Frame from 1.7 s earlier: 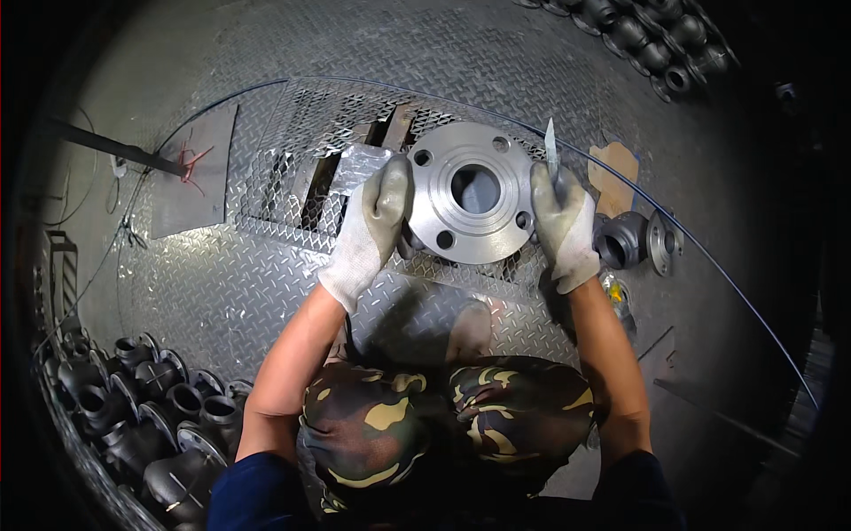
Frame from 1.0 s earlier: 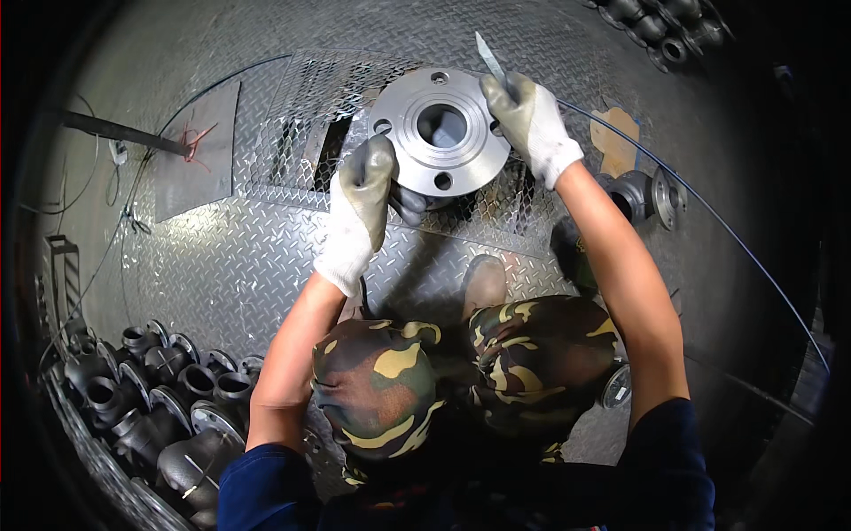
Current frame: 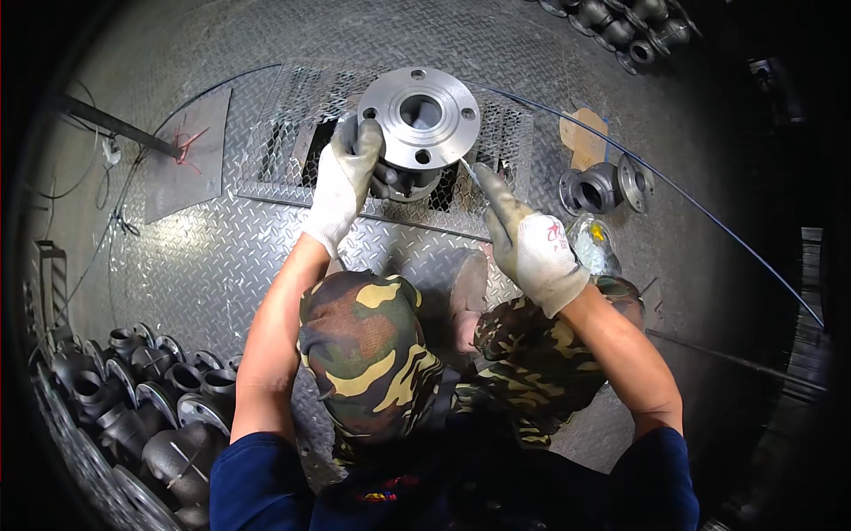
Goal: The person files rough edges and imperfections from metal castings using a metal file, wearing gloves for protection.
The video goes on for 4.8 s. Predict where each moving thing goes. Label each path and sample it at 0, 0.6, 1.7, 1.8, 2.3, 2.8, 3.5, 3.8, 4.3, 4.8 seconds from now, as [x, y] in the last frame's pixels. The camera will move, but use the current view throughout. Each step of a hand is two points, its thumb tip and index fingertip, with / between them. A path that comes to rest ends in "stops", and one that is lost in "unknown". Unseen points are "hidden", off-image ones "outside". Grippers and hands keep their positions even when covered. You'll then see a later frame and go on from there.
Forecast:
flanged metal valve casting: [418, 127] [416, 127] [383, 140] [343, 161] [231, 345] [248, 408] [260, 434] [260, 436] [265, 452] [272, 460]
flat metal file: [476, 181] [467, 174] hidden hidden hidden [289, 272] [426, 196] [398, 193] [414, 195] [421, 177]
left hand: [375, 119]/[385, 139] [377, 122]/[383, 137] [315, 139]/[333, 136] [269, 166]/[301, 171] [220, 346]/[237, 353] [243, 400]/[256, 388] [258, 430]/[265, 416] [265, 438]/[275, 429] [288, 457]/[305, 442] [290, 458]/[301, 440]
right hand: [494, 216]/[483, 173] [498, 213]/[472, 168] [436, 79]/[457, 108] [387, 91]/[416, 122] [255, 273]/[279, 280] [265, 261]/[282, 269] [416, 162]/[427, 176] [384, 165]/[390, 177] [399, 166]/[402, 179] [405, 155]/[410, 148]

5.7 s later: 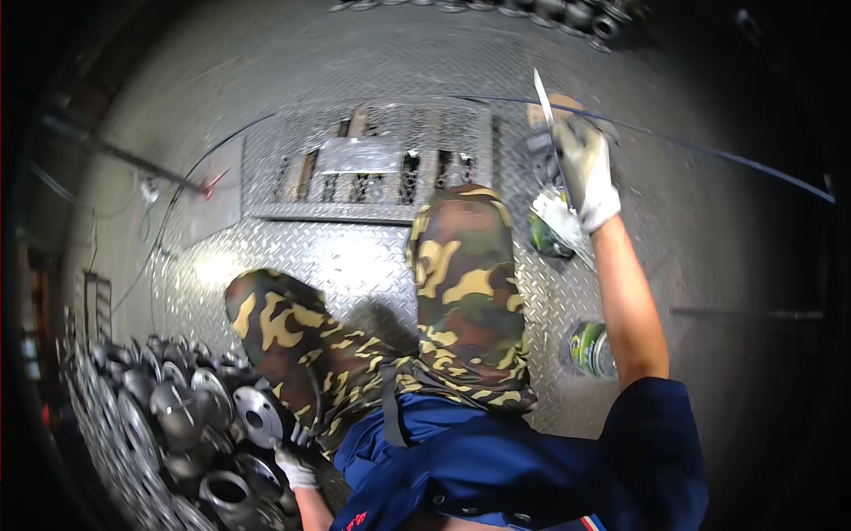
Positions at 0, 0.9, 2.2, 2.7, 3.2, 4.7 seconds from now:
flat metal file: [547, 109] [555, 243] [191, 187] [104, 379] [113, 367] [274, 207]
flanged metal valve casting: [173, 416] [173, 416] [173, 416] [170, 424] [175, 415] [285, 266]
left hand: [267, 435]/[294, 426] [269, 439]/[288, 433] [169, 482]/[184, 472] [152, 466]/[162, 449] [141, 455]/[148, 441] [228, 277]/[245, 280]
right hand: [546, 123]/[534, 132] [556, 248]/[546, 251] [202, 189]/[206, 201] [109, 386]/[115, 377] [123, 370]/[129, 364] [278, 220]/[283, 224]

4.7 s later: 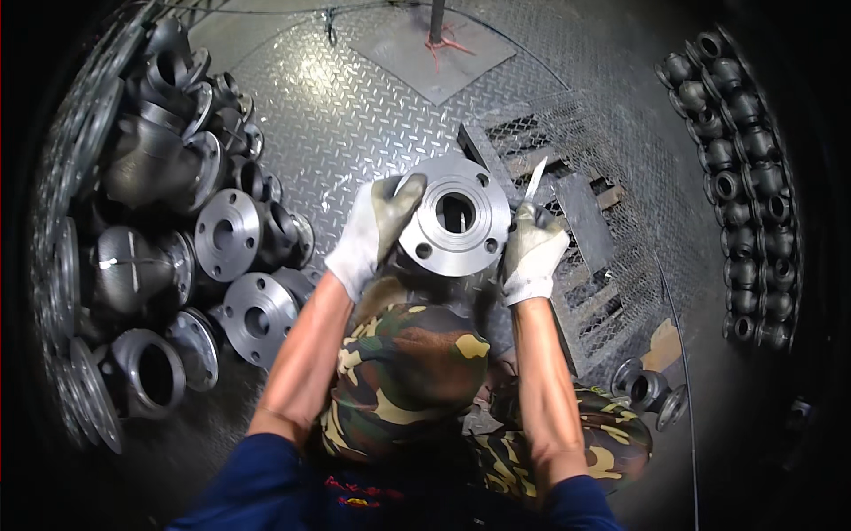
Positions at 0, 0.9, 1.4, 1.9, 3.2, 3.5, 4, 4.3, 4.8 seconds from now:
flat metal file: [533, 189] [559, 235] [552, 285] [561, 295] [501, 288] [500, 289] [567, 270] [547, 308] [470, 227]
flanged metal valve casting: [452, 219] [464, 227] [465, 231] [462, 236] [462, 238] [461, 239] [459, 235] [454, 212] [391, 194]
left hand: [421, 180]/[418, 194] [493, 197]/[480, 191] [496, 219]/[481, 211] [495, 228]/[481, 212] [494, 246]/[493, 232] [501, 251]/[485, 235] [492, 233]/[481, 215] [445, 176]/[434, 177] [355, 193]/[361, 199]
right hand: [523, 205]/[515, 207] [554, 249]/[547, 249] [559, 317]/[551, 289] [565, 310]/[552, 300] [510, 309]/[502, 284] [507, 312]/[503, 293] [568, 301]/[562, 272] [554, 323]/[548, 279] [480, 219]/[487, 201]

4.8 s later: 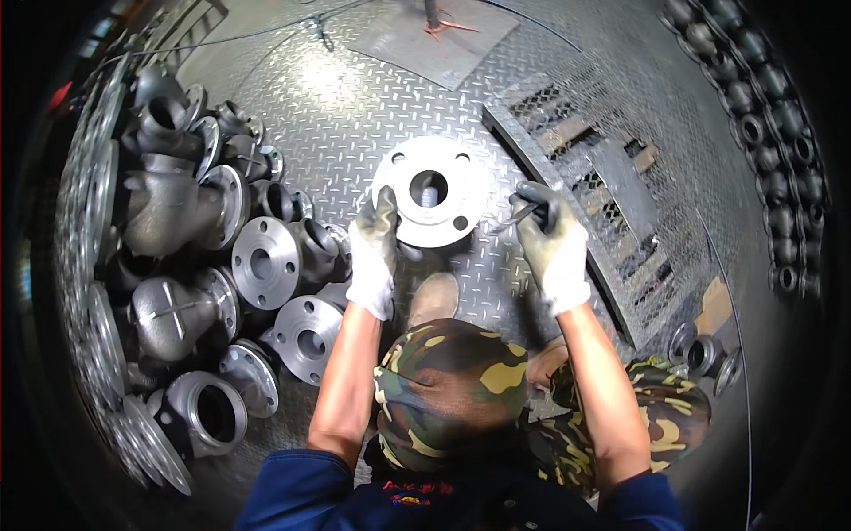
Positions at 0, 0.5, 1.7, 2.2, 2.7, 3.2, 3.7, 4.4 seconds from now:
flat metal file: [516, 219] hidden hidden [639, 169] [740, 318] [771, 332] [675, 399] [699, 438]
flanged metal valve casting: [428, 192] [453, 198] [157, 266] [165, 276] [155, 262] [203, 289] hidden hidden
left hand: [391, 200]/[399, 204] [403, 190]/[410, 212] [139, 321]/[152, 295] [128, 315]/[140, 293] [120, 315]/[150, 296] [127, 269]/[83, 234] [219, 164]/[177, 108] [716, 337]/[710, 322]
right hand: [526, 209]/[530, 189] [495, 152]/[496, 166] [157, 171]/[174, 170] [648, 226]/[620, 141] [751, 310]/[750, 278] [753, 352]/[766, 328] [676, 402]/[674, 391] [706, 427]/[704, 416]

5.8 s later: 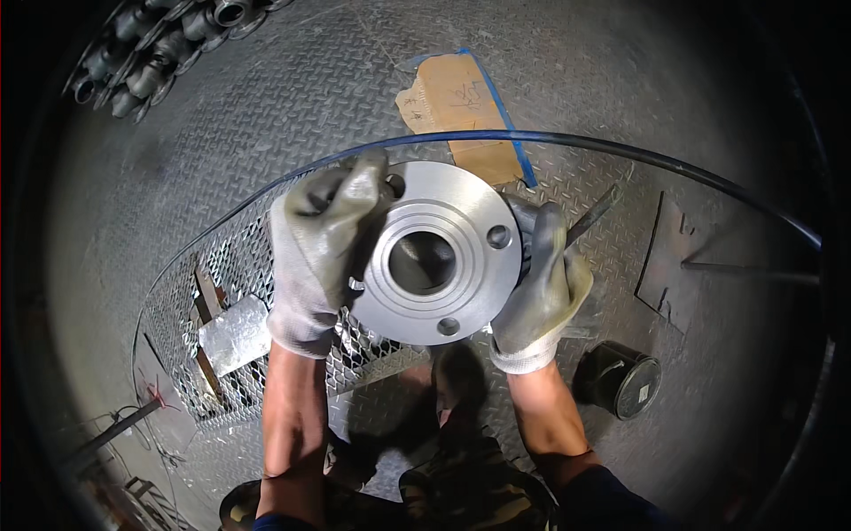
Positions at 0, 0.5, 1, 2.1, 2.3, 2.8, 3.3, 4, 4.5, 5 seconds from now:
flat metal file: [585, 223] [560, 390] [213, 316] [530, 342] [539, 354] [526, 329] [461, 356] [220, 320] [170, 320] [137, 302]
flanged metal valve casting: [428, 255] [312, 383] [234, 416] [256, 424] [259, 424] [252, 424] [234, 448] [228, 435] [203, 427] [184, 418]
left hand: [379, 166]/[385, 192] [191, 322]/[213, 295] [170, 400]/[192, 400] [236, 465]/[207, 435] [244, 469]/[214, 437] [234, 467]/[207, 436] [219, 468]/[193, 439] [194, 438]/[223, 411] [163, 394]/[176, 373] [140, 372]/[148, 359]
right hand: [546, 217]/[521, 207] [351, 377]/[416, 318] [221, 378]/[233, 376] [533, 360]/[524, 356] [535, 356]/[534, 345] [525, 340]/[526, 333] [476, 379]/[470, 379] [240, 352]/[258, 339] [187, 345]/[210, 331] [149, 325]/[168, 309]

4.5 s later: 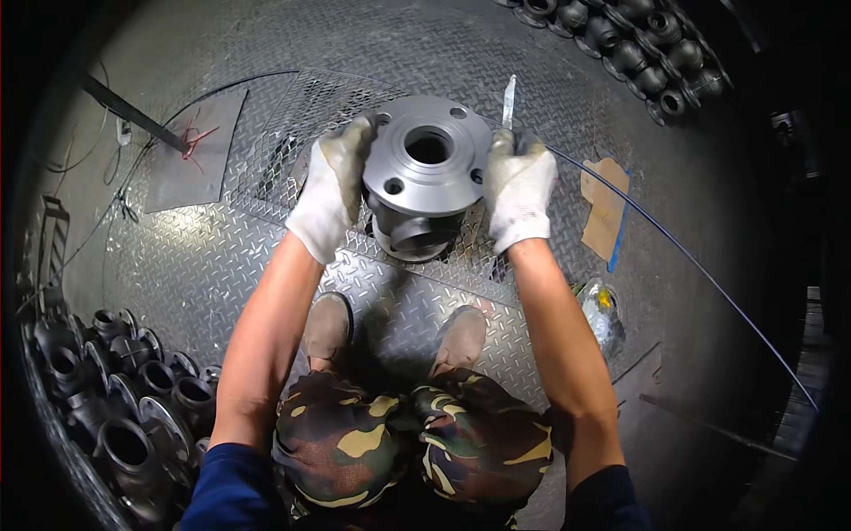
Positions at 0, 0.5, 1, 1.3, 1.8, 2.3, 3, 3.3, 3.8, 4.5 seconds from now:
flat metal file: [509, 112] [487, 71] [544, 160] [506, 268] [487, 193] [474, 177] [478, 156] [478, 197] [462, 192] [467, 199]
flanged metal valve casting: [424, 175] [407, 151] [475, 178] [445, 161] [430, 164] [398, 175] [382, 162] [382, 164] [389, 155] [404, 147]
left hand: [371, 118]/[387, 125] [354, 84]/[373, 89] [447, 201]/[435, 133] [459, 187]/[477, 129] [397, 148]/[372, 89] [351, 212]/[303, 157] [369, 202]/[338, 143] [378, 196]/[348, 135] [394, 171]/[366, 114] [417, 154]/[386, 100]
right hand: [508, 133]/[509, 147] [480, 89]/[485, 101] [541, 182]/[534, 186] [508, 281]/[499, 282] [478, 206]/[470, 206] [471, 191]/[466, 198] [474, 172]/[470, 175] [488, 214]/[483, 190] [486, 209]/[478, 191] [476, 211]/[473, 197]

